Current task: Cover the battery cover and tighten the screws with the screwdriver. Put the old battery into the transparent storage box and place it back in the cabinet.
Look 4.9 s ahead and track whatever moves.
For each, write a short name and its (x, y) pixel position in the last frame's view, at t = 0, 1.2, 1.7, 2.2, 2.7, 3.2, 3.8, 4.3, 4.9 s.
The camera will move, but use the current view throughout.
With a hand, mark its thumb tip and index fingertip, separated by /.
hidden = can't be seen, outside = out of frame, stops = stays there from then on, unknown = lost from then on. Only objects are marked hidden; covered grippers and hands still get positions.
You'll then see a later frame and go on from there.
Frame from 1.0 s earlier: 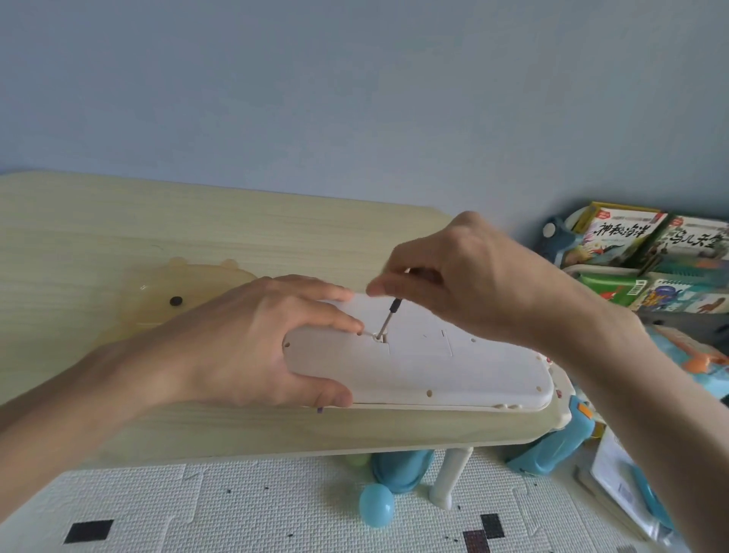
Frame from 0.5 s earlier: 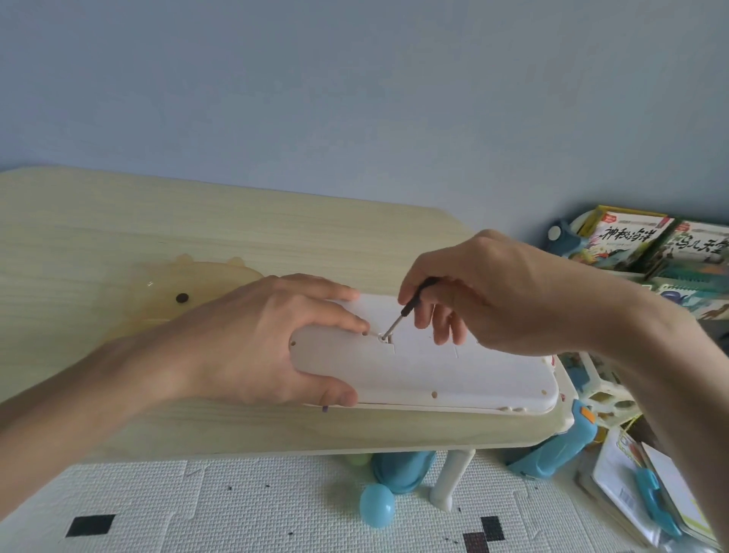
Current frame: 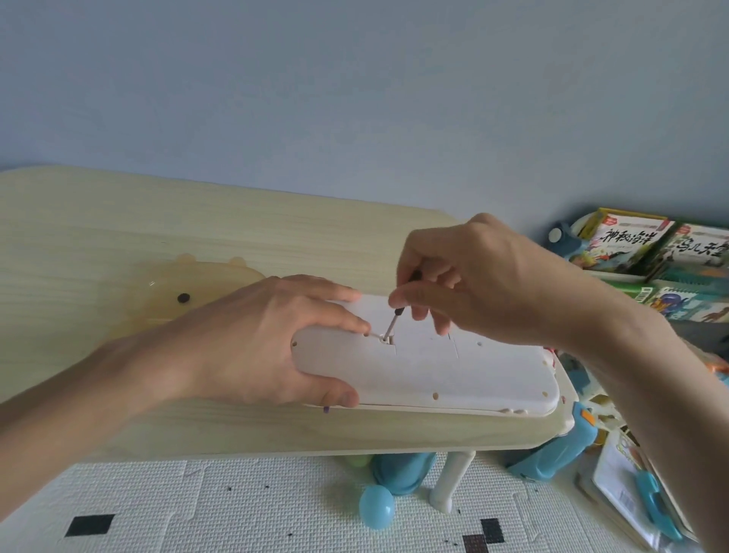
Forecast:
small black-handled screwdriver: (399, 311) (402, 284) (400, 284) hidden hidden hidden hidden (402, 284) (372, 176)
translucent yellow bear-face storage box: (182, 296) (182, 296) (182, 296) (182, 296) (158, 290) (147, 274) (167, 281) (219, 261) (218, 30)
left hand: (363, 410)/(379, 320) (360, 410)/(379, 322) (246, 297)/(265, 242) (162, 289)/(164, 265) (180, 264)/(165, 244) (169, 277)/(176, 260) (195, 322)/(209, 263) (237, 303)/(239, 239) (247, 189)/(237, 132)
right hand: (393, 292)/(418, 294) (414, 287)/(413, 286) (402, 287)/(402, 270) (308, 283)/(304, 253) (238, 249)/(250, 252) (243, 278)/(247, 248) (247, 317)/(240, 262) (402, 292)/(400, 274) (382, 183)/(384, 186)

